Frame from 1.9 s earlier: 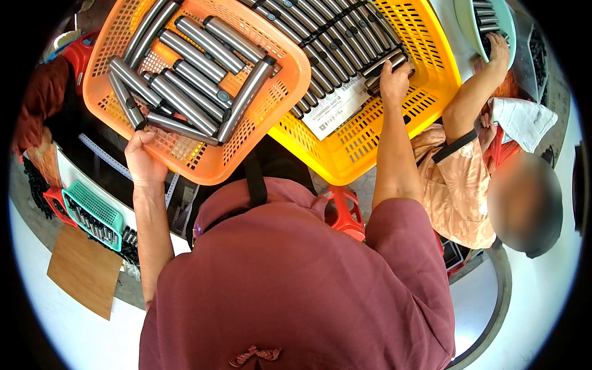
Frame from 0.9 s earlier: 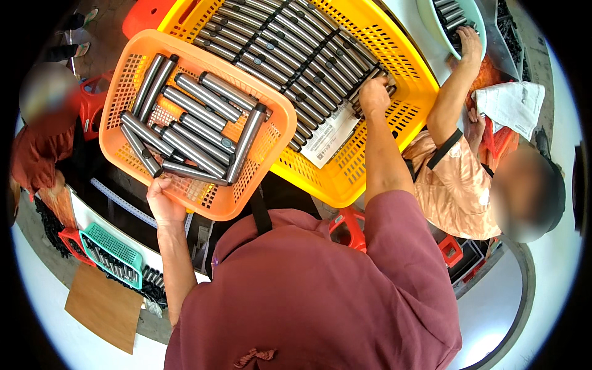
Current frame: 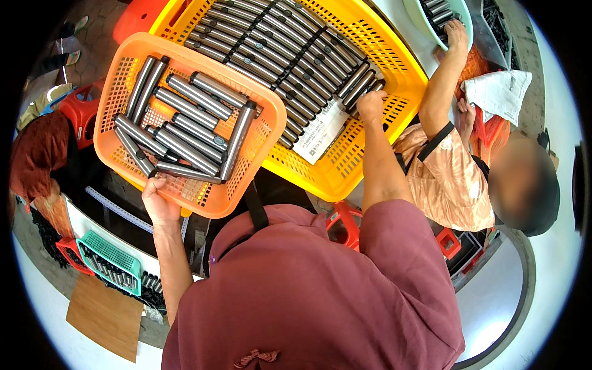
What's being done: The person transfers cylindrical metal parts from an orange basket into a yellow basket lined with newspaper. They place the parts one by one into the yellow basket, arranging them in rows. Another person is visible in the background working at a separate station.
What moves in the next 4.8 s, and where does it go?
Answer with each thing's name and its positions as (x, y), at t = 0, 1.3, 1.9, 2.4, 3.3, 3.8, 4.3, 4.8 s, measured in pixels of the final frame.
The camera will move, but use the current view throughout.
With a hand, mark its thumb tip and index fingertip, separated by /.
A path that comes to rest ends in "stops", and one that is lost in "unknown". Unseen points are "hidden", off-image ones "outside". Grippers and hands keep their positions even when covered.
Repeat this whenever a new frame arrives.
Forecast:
bunch of metal cylinders: (192, 102) (192, 102) (192, 102) (189, 103) (138, 107) (331, 130) (324, 123) (322, 123)
left hand: (160, 181)/(163, 164) (161, 180)/(164, 163) (167, 175)/(171, 158) (171, 167)/(169, 149) (166, 171)/(170, 157) stops
right hand: (365, 100)/(386, 97) (355, 105)/(375, 88) (349, 76)/(354, 75) (180, 106)/(185, 80) (143, 118)/(141, 88) (332, 112)/(343, 109) (325, 120)/(337, 123) (326, 122)/(334, 124)

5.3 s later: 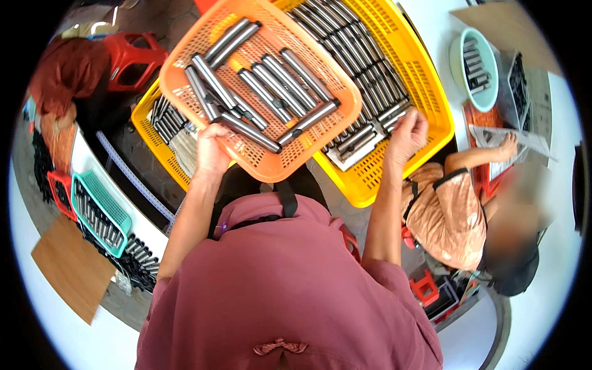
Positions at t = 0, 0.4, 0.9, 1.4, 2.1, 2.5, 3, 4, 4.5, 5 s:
orange plastic basket: (260, 88) (258, 86) (261, 84) (261, 87) (260, 91) (259, 91) (259, 93) (254, 90) (161, 159) (151, 206)
bunch of metal cylinders: (278, 88) (263, 90) (271, 79) (397, 108) (361, 151) (361, 152) (361, 152) (361, 150) (359, 152) (368, 174)
left hand: (222, 129)/(227, 119) (228, 127)/(230, 113) (224, 124)/(227, 116) (220, 126)/(226, 116) (218, 127)/(225, 117) (217, 128)/(223, 119) (217, 127)/(223, 114) (212, 131)/(223, 111) (165, 212)/(164, 187) (165, 251)/(163, 230)
right hand: (405, 112)/(402, 111) (264, 96)/(276, 66) (269, 83)/(268, 53) (380, 113)/(406, 100) (363, 147)/(373, 149) (364, 146)/(376, 148) (363, 149)/(372, 148) (353, 145)/(364, 137) (357, 138)/(364, 131) (258, 154)/(255, 148)

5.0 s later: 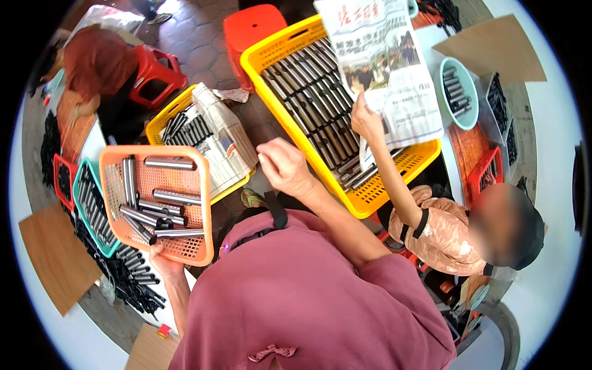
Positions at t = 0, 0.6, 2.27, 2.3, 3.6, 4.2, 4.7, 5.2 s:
orange plastic basket: (155, 202) (162, 198) (187, 189) (186, 190) (201, 169) (213, 173) (222, 164) (218, 160)
bunch of metal cylinders: hidden (165, 222) (299, 83) (296, 83) (289, 75) stops
bunch of metal cylinders: hidden hidden (164, 145) (164, 145) (164, 145) (204, 150) (217, 148) (206, 92)
left hand: (160, 248)/(162, 228) (162, 241)/(161, 226) (178, 233)/(175, 214) (178, 234)/(174, 215) (189, 217)/(182, 200) (204, 215)/(201, 196) (206, 208)/(205, 188) (204, 204)/(201, 185)
right hand: (266, 156)/(265, 149) (193, 216)/(185, 208) (296, 92)/(308, 75) (294, 91)/(307, 73) (292, 57)/(302, 44) (226, 160)/(221, 133) (239, 155)/(234, 134) (224, 114)/(231, 76)

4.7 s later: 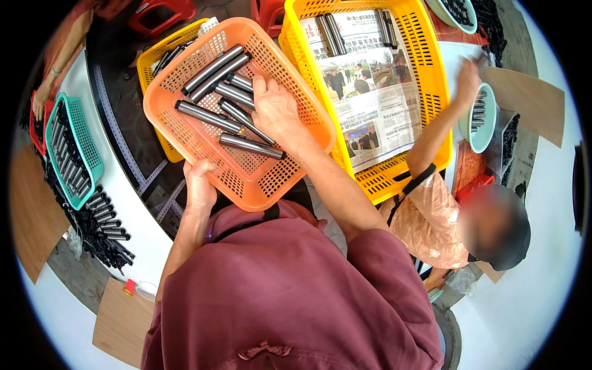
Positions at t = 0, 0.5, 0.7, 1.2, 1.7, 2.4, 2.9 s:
orange plastic basket: (240, 114) (233, 108) (231, 108) (223, 118) (218, 128) (214, 139) (210, 144)
bunch of metal cylinders: (244, 93) (294, 21) (364, 27) (351, 25) (351, 26) (359, 29) (360, 32)
left hand: (210, 164)/(211, 139) (209, 159)/(205, 134) (205, 160)/(197, 135) (199, 171)/(186, 149) (198, 180)/(187, 157) (196, 187)/(185, 166) (192, 188)/(183, 169)
right hand: (261, 106)/(261, 81) (283, 57)/(306, 15) (346, 52)/(366, 33) (347, 44)/(360, 36) (346, 38)/(356, 33) (371, 38)/(378, 37) (368, 48)/(375, 50)

